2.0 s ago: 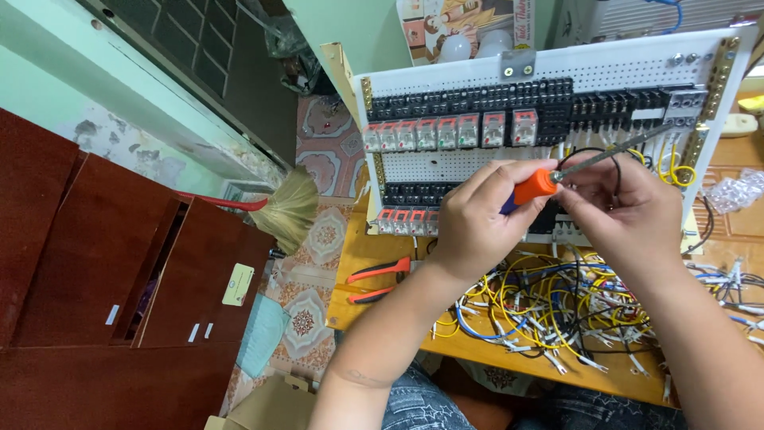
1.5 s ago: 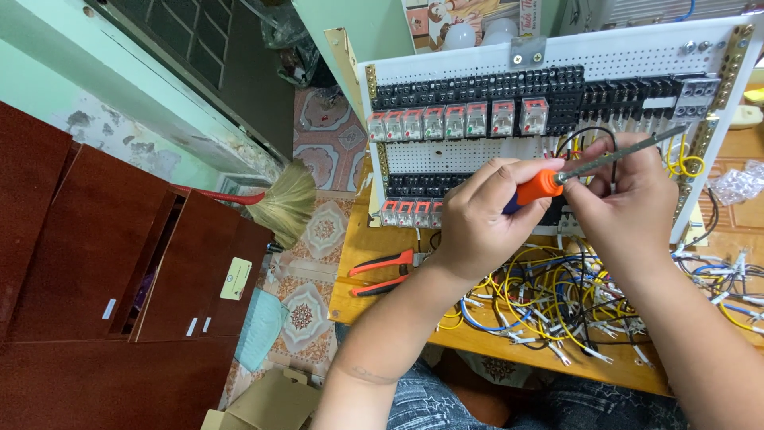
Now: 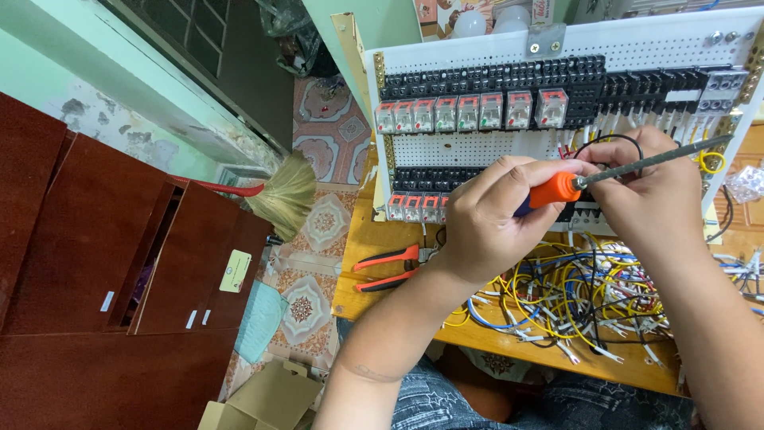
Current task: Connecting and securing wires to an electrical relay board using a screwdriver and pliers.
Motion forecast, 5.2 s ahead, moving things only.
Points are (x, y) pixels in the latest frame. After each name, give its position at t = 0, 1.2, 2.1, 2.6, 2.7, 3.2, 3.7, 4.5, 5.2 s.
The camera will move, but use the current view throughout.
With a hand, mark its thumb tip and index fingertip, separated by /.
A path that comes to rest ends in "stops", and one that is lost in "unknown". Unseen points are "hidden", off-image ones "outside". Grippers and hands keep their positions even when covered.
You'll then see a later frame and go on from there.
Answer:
orange and blue screwdriver: (578, 183) (573, 183) (575, 182) (517, 204) (515, 224) (561, 237) (617, 233) (604, 235) (602, 236)
short black wire: (621, 136) (609, 151) (614, 157) (613, 164) (610, 166) (607, 164) (608, 162) (599, 165) (596, 163)
left hand: (556, 183)/(573, 165) (550, 183)/(568, 166) (550, 183)/(568, 164) (503, 240)/(485, 219) (493, 259)/(469, 244) (555, 280)/(565, 273) (644, 268)/(656, 258) (603, 286)/(631, 269) (628, 279)/(621, 251)
right hand: (576, 163)/(581, 160) (605, 188)/(587, 168) (601, 171)/(582, 153) (581, 167)/(582, 155) (583, 168)/(583, 156) (576, 165)/(578, 159) (579, 163)/(580, 158) (575, 170)/(579, 164) (574, 169)/(578, 162)

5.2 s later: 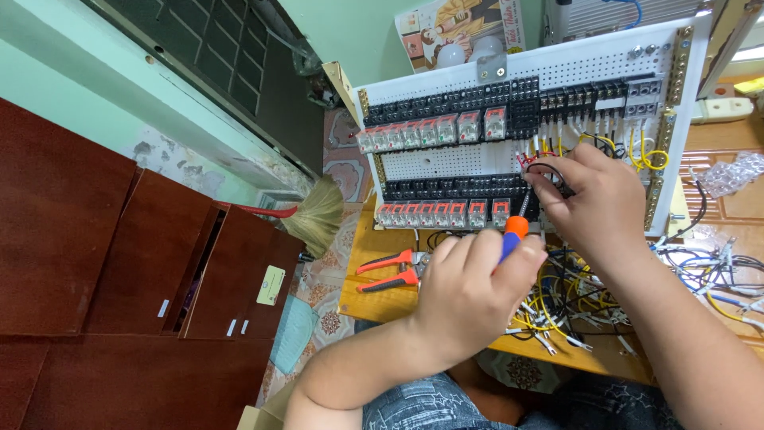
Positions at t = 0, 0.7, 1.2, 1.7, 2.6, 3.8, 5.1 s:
orange and blue screwdriver: (517, 226) (494, 315) (500, 205) (451, 192) (520, 166) hidden (522, 192)
left hand: (538, 260)/(534, 238) (479, 264)/(469, 279) (521, 204)/(522, 198) (531, 162)/(532, 171) (542, 166)/(556, 128) (546, 192)/(557, 158) (537, 196)/(548, 166)
right hand: (532, 175)/(535, 169) (566, 167)/(564, 160) (562, 184)/(557, 154) (560, 184)/(551, 174) (544, 183)/(554, 135) (569, 167)/(581, 164) (550, 181)/(552, 164)

